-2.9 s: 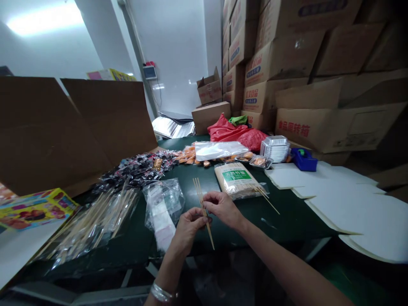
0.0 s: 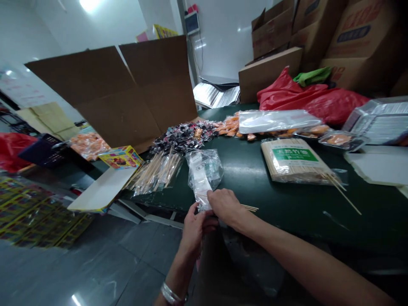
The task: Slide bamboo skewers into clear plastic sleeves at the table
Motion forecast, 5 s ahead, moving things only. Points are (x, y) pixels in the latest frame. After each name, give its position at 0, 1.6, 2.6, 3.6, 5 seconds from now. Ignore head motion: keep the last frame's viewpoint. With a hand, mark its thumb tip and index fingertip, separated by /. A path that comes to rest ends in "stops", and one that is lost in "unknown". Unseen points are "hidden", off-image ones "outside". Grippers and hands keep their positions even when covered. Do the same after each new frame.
small bunch of bamboo skewers: (235, 205) (223, 200) (169, 188) (263, 258) (227, 235)
clear plastic sleeve: (203, 201) (221, 205) (176, 187) (255, 247) (246, 261)
left hand: (210, 208)/(204, 202) (237, 204)/(235, 205) (123, 176)/(121, 187) unknown
right hand: (214, 199)/(212, 199) (223, 186)/(228, 185) (213, 183)/(208, 175) (240, 225)/(234, 223) (235, 255)/(227, 255)

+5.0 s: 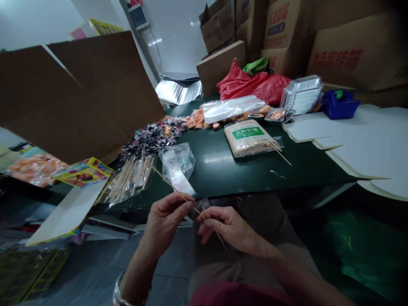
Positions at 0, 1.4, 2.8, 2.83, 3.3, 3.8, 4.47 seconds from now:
small bunch of bamboo skewers: (194, 209) (212, 230) (233, 246) (231, 245) (235, 245) (235, 237) (222, 236)
clear plastic sleeve: (210, 223) (211, 228) (220, 230) (218, 231) (223, 235) (224, 228) (219, 236)
left hand: (193, 202)/(193, 202) (197, 207)/(199, 211) (172, 237)/(176, 242) (176, 235)/(182, 235) (210, 202)/(214, 206) unknown
right hand: (203, 222)/(199, 225) (215, 230)/(202, 211) (219, 205)/(208, 201) (218, 206)/(206, 201) (220, 207)/(203, 202) (219, 199)/(214, 195) (224, 201)/(218, 207)

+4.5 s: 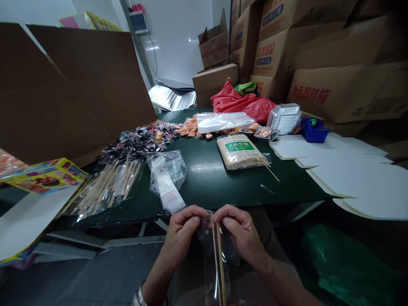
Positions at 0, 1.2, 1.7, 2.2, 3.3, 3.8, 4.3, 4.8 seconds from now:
small bunch of bamboo skewers: (270, 171) (270, 171) (265, 161) (289, 198) (214, 171) (213, 190) (212, 202) (199, 200)
clear plastic sleeve: hidden hidden hidden hidden hidden hidden (166, 195) (165, 215)
right hand: (219, 217)/(213, 224) (271, 163)/(274, 164) (255, 157)/(260, 163) (284, 198)/(287, 207) (209, 163)/(206, 166) (204, 180)/(205, 188) (199, 193)/(203, 202) (180, 202)/(180, 205)

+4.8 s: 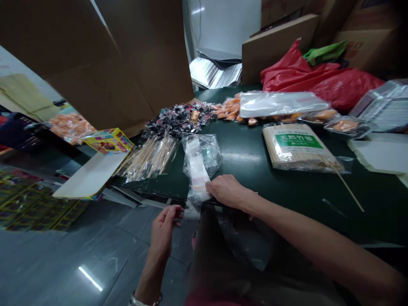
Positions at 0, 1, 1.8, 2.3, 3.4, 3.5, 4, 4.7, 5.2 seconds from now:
small bunch of bamboo skewers: (233, 192) (216, 206) (216, 237) (220, 223) (257, 273) (257, 267) (237, 284) (243, 266) (242, 247)
clear plastic sleeve: (196, 197) (203, 206) (208, 226) (209, 218) (255, 268) (256, 269) (229, 271) (237, 254) (236, 237)
left hand: (177, 203)/(181, 205) (205, 211)/(199, 199) (209, 226)/(209, 217) (217, 229)/(211, 211) outside outside (221, 265)/(210, 266) (227, 230)/(231, 233) (182, 177)/(185, 177)
right hand: (213, 189)/(212, 192) (218, 210)/(219, 214) (218, 239)/(217, 248) (221, 224)/(221, 231) outside/(263, 298) (262, 305)/(255, 285) (224, 257)/(218, 250) (238, 237)/(223, 235) (236, 213)/(233, 223)

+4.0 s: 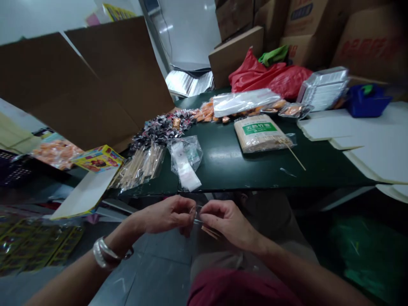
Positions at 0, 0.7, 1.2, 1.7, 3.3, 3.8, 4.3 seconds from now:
small bunch of bamboo skewers: (212, 233) (218, 224) (217, 212) (211, 203) (133, 163) hidden hidden
clear plastic sleeve: (205, 226) (214, 217) (212, 206) (208, 199) (134, 162) hidden hidden
left hand: (199, 222)/(192, 226) (205, 203)/(209, 206) (167, 172)/(169, 172) (200, 207)/(200, 197) (144, 161)/(146, 157) unknown
right hand: (201, 218)/(198, 216) (212, 205)/(202, 207) (210, 189)/(210, 198) (207, 184)/(206, 189) unknown

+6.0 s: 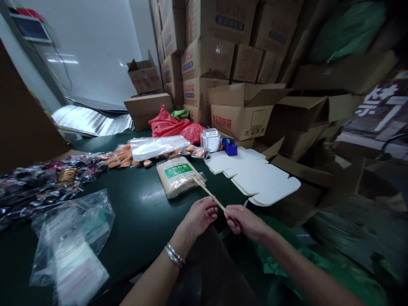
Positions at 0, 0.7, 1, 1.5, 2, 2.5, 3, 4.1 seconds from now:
small bunch of bamboo skewers: (217, 201) (139, 208) (144, 225) (138, 232) (126, 249) (131, 255) (126, 283) (141, 273)
clear plastic sleeve: hidden hidden hidden (81, 269) (78, 274) (76, 278) outside outside
left hand: (214, 198)/(216, 199) (150, 223)/(156, 225) (155, 234)/(163, 234) (76, 272)/(85, 267) (62, 281)/(72, 276) outside outside outside
right hand: (224, 211)/(228, 219) (149, 206)/(144, 200) (130, 218)/(131, 223) (126, 222)/(130, 232) (120, 252)/(122, 263) (106, 266)/(116, 267) outside (113, 289)/(115, 294)

